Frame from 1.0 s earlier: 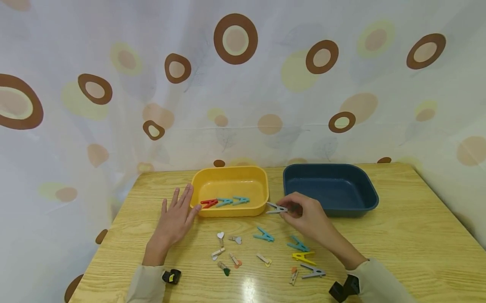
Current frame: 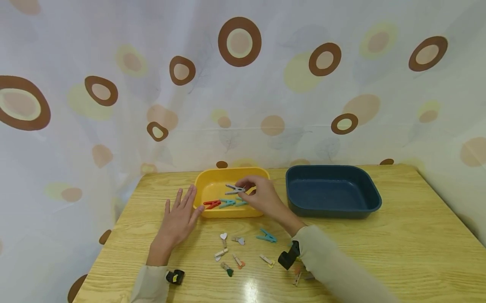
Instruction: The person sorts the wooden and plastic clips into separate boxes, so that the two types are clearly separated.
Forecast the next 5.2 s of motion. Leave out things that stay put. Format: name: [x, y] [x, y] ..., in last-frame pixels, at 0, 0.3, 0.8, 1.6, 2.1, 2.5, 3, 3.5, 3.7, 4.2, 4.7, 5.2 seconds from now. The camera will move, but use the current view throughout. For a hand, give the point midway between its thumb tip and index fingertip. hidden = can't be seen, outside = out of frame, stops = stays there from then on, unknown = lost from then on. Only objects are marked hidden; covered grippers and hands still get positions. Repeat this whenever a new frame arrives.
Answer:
gray plastic clothespin: [236, 189] [226, 189] [216, 188] [211, 190] [210, 197] stops
right hand: [243, 189] [233, 188] [224, 188] [220, 189] [218, 190] [220, 190] [221, 189] [231, 190] [238, 192] [254, 200] [266, 213] [269, 223]

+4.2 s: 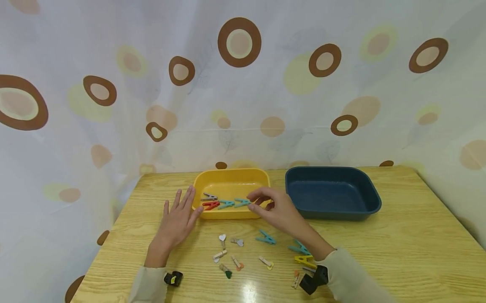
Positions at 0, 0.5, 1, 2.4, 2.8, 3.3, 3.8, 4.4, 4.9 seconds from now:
light blue plastic clothespin: [267, 238] [267, 238] [267, 238] [267, 236] [265, 233] [257, 230] [241, 210] [227, 195] [218, 190]
right hand: [253, 201] [265, 214] [268, 224] [271, 233] [269, 231] [262, 227] [247, 208] [235, 194] [226, 188]

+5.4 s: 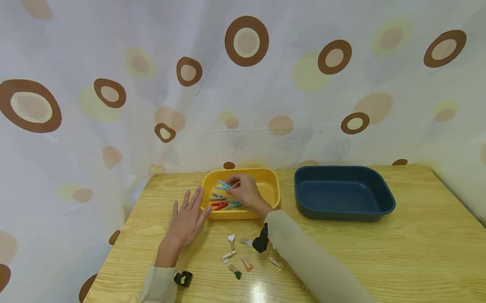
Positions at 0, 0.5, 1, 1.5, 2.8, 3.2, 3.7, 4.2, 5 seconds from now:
right hand: [232, 186] [229, 185] [229, 185] [229, 184] [283, 205] [297, 221] [306, 231] [308, 240] [309, 238]

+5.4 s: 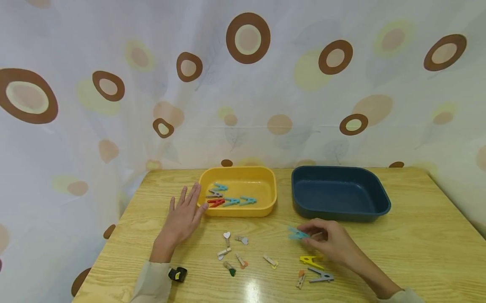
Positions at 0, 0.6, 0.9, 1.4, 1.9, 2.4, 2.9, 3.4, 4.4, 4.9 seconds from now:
light blue plastic clothespin: [299, 234] [282, 217] [273, 208] [256, 194] [244, 183] [234, 181] [231, 182] [230, 186] stops
right hand: [302, 230] [288, 216] [279, 207] [263, 193] [253, 184] [242, 181] [239, 181] [240, 183] [245, 180] [253, 185]

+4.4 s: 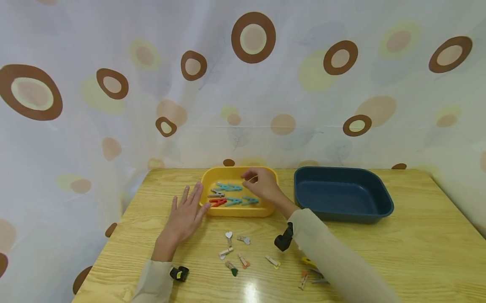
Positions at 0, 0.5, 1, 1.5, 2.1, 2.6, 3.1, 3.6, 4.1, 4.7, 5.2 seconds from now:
gray plastic clothespin: [320, 278] [320, 278] [320, 278] [320, 278] [320, 278] [320, 278] [325, 277] [325, 278] [315, 261] [298, 230] [280, 205]
right hand: [247, 180] [256, 185] [272, 202] [290, 220] [310, 240] [324, 260] [328, 273] [328, 273] [319, 258] [303, 229] [287, 206]

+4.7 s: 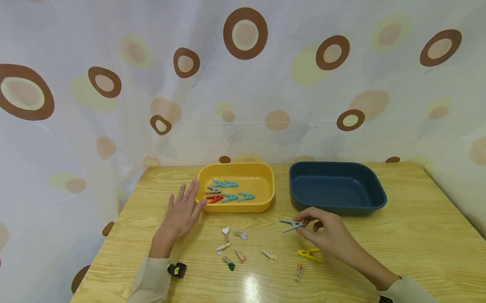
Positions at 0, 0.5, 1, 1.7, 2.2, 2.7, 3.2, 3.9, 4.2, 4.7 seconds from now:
gray plastic clothespin: [292, 225] [275, 201] [259, 184] [252, 175] [247, 171] [244, 175] [243, 179] [244, 184] stops
right hand: [298, 223] [282, 201] [266, 184] [258, 175] [254, 171] [251, 175] [250, 178] [250, 175] [251, 173] [260, 178]

